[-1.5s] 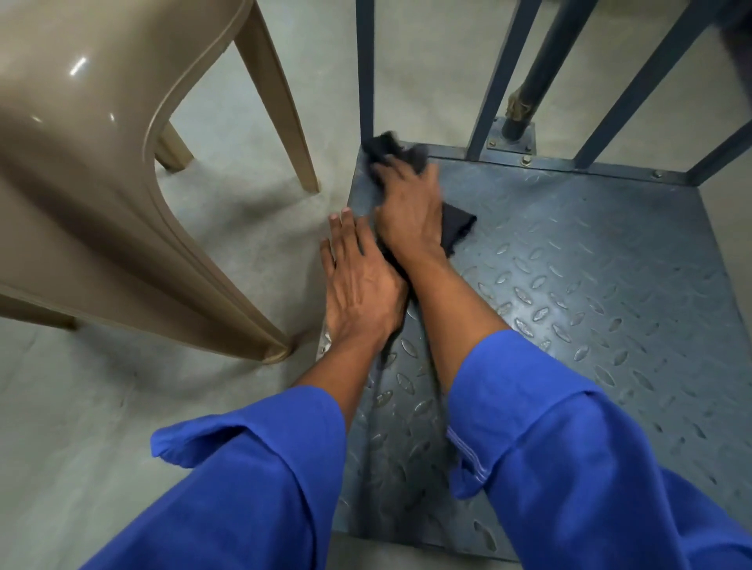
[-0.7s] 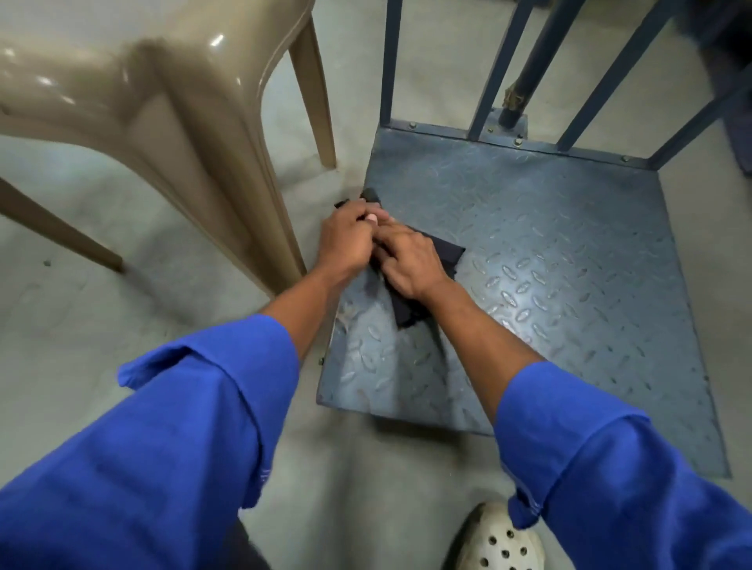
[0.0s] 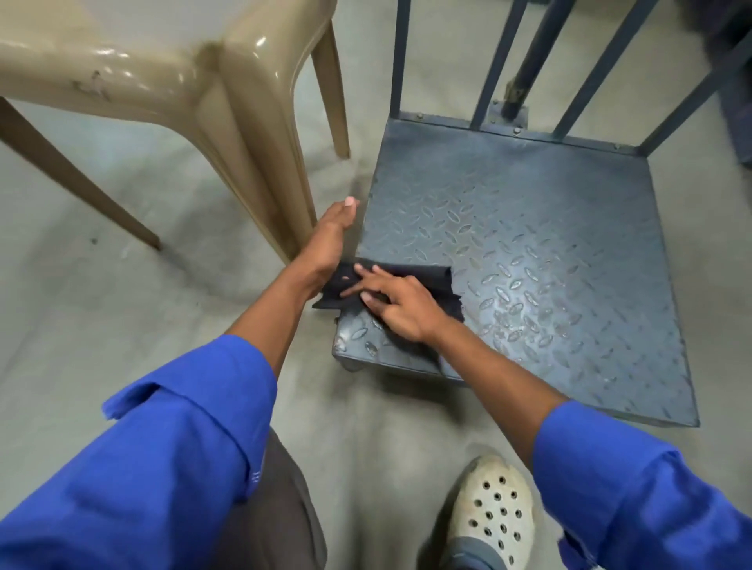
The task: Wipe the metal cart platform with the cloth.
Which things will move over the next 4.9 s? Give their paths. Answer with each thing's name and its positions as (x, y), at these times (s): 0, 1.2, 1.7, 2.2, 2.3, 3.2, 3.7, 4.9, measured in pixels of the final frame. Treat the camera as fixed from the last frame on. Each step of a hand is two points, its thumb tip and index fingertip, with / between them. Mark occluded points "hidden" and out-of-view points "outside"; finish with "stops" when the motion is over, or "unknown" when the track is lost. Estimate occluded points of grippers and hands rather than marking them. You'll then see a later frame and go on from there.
dark cleaning cloth: (394, 291) (360, 323) (359, 335) (496, 257) (458, 269) (468, 176) (491, 215) (464, 282)
left hand: (349, 203)/(363, 209) (332, 201)/(359, 232) (355, 213)/(366, 218) (396, 251)/(390, 220) (395, 250)/(389, 219) (396, 247)/(390, 219) (395, 246)/(390, 220) (386, 244)/(392, 226)
right hand: (363, 291)/(344, 288) (349, 280)/(339, 292) (346, 346)/(333, 357) (488, 237)/(491, 220) (428, 272)/(446, 240) (429, 166)/(424, 155) (464, 184)/(463, 177) (422, 272)/(418, 262)

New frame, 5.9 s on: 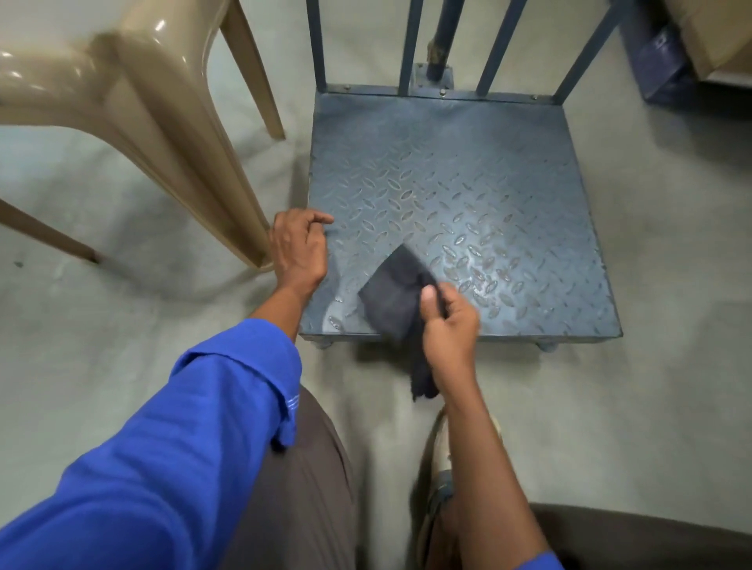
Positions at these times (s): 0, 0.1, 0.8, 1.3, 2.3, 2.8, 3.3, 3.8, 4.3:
dark cleaning cloth: (405, 308) (460, 264) (527, 188) (449, 142) (422, 307) (448, 350) (556, 201) (517, 158) (517, 152)
left hand: (314, 224)/(332, 220) (333, 224)/(345, 216) (393, 201)/(389, 179) (390, 192)/(386, 162) (363, 230)/(383, 226) (396, 233)/(411, 223) (453, 192)/(448, 164) (461, 155)/(451, 126) (452, 136)/(439, 115)
right hand: (426, 287)/(416, 289) (486, 251)/(479, 246) (543, 171)/(553, 166) (435, 138)/(421, 125) (420, 298)/(405, 300) (472, 356)/(447, 350) (573, 182)/(589, 157) (499, 133)/(506, 112) (484, 143)/(476, 123)

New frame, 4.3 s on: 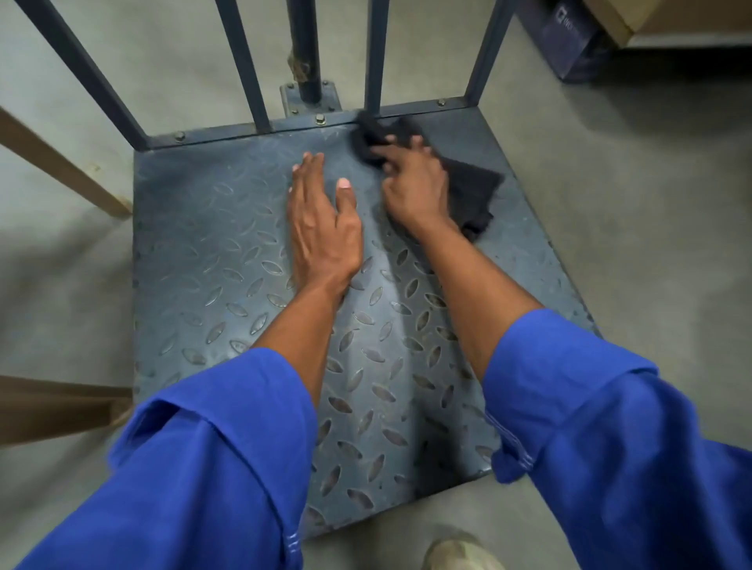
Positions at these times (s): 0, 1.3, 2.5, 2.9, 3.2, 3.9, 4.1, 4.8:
dark cleaning cloth: (437, 176) (448, 331) (471, 446) (539, 219) (507, 191) (454, 159) (489, 140) (525, 260)
left hand: (339, 177)/(316, 150) (342, 297)/(348, 271) (380, 281)/(382, 279) (414, 276)/(393, 236) (427, 230)/(406, 189) (423, 228)/(399, 192) (422, 225)/(403, 188) (406, 267)/(403, 256)
right hand: (390, 173)/(374, 147) (444, 331)/(402, 318) (513, 429)/(460, 398) (535, 216)/(532, 175) (466, 184)/(468, 149) (447, 173)/(414, 165) (481, 142)/(449, 125) (504, 277)/(467, 259)

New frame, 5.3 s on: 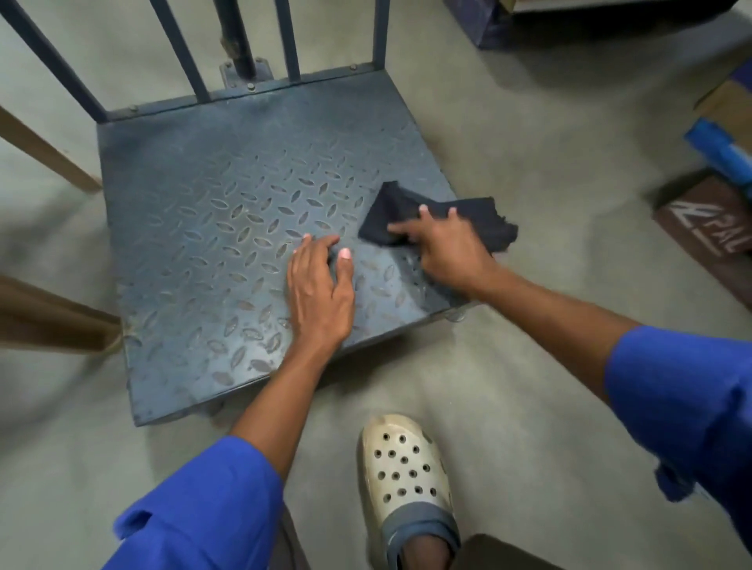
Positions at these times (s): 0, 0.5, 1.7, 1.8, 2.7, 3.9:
dark cleaning cloth: (435, 221) (417, 198) (398, 120) (383, 114) (436, 185) (469, 172)
left hand: (341, 250)/(339, 240) (343, 222)/(339, 215) (378, 157)/(357, 134) (378, 156)/(357, 131) (390, 208)/(374, 176) (404, 210)/(394, 183)
right hand: (429, 242)/(397, 218) (453, 182)/(416, 168) (405, 126)/(372, 114) (408, 119)/(377, 98) (446, 214)/(415, 195) (482, 142)/(487, 95)

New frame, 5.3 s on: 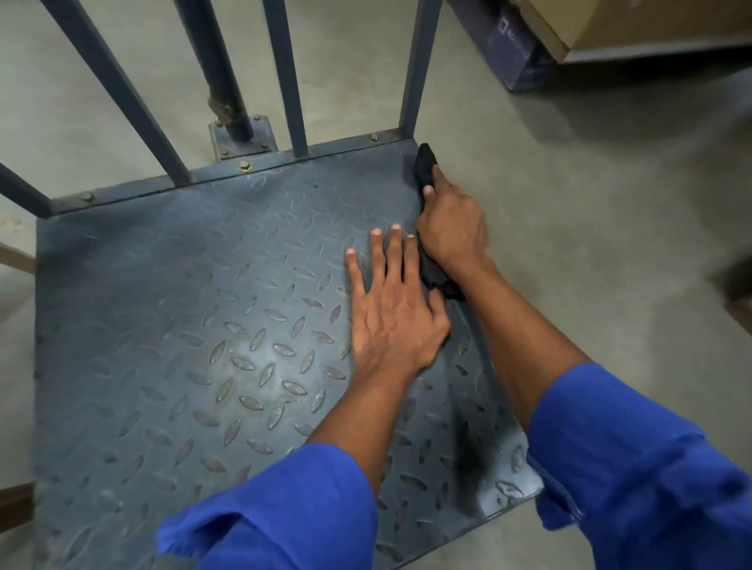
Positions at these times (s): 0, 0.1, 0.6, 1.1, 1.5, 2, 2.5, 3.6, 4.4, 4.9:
dark cleaning cloth: (430, 226) (431, 226) (444, 233) (416, 193) (448, 246) (452, 264) (456, 288) (483, 370) (524, 442) (527, 413)
left hand: (432, 282)/(405, 229) (433, 276)/(403, 229) (435, 276)/(405, 228) (436, 276)/(407, 230) (432, 283)/(403, 232) (436, 292)/(406, 230) (440, 308)/(408, 237) (464, 424)/(432, 353) (462, 455)/(428, 390) (466, 467)/(433, 400)
right hand: (433, 186)/(440, 167) (433, 170)/(434, 173) (427, 170)/(433, 191) (415, 133)/(428, 152) (441, 178)/(449, 213) (446, 193)/(452, 228) (460, 217)/(464, 243) (514, 300)/(501, 303) (564, 414)/(550, 408) (582, 395)/(564, 404)

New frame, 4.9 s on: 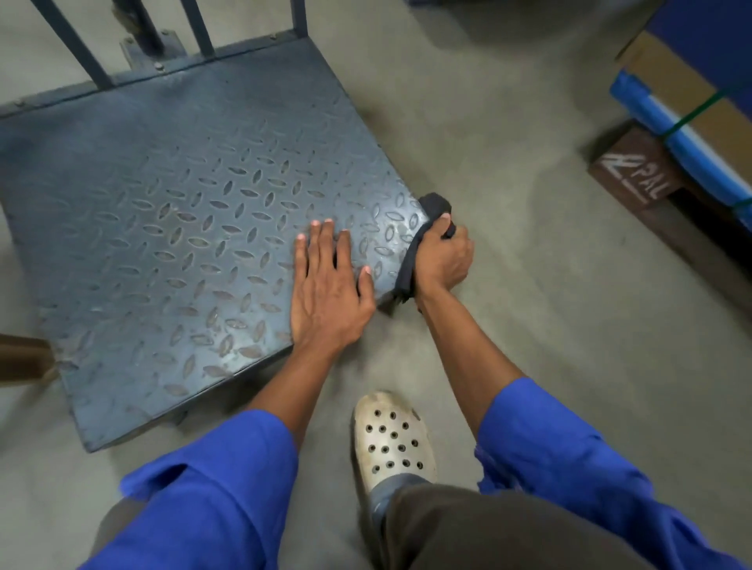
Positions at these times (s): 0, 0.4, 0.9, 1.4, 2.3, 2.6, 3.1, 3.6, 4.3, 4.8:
dark cleaning cloth: (418, 242) (418, 243) (434, 309) (450, 283) (415, 276) (391, 279) (377, 280) (358, 299) (306, 329) (293, 340)
left hand: (363, 262)/(337, 224) (362, 260)/(337, 224) (359, 261)/(338, 229) (360, 263)/(338, 231) (345, 295)/(334, 255) (288, 327)/(265, 281) (243, 361)/(232, 324) (235, 363)/(229, 326) (157, 446)/(183, 366) (156, 448)/(172, 380)
right hand: (450, 215)/(445, 233) (457, 208)/(452, 217) (466, 282)/(475, 270) (485, 263)/(519, 230) (452, 282)/(438, 246) (428, 271)/(402, 242) (396, 264)/(382, 245) (375, 289)/(359, 251) (326, 325)/(303, 313) (303, 329)/(284, 321)

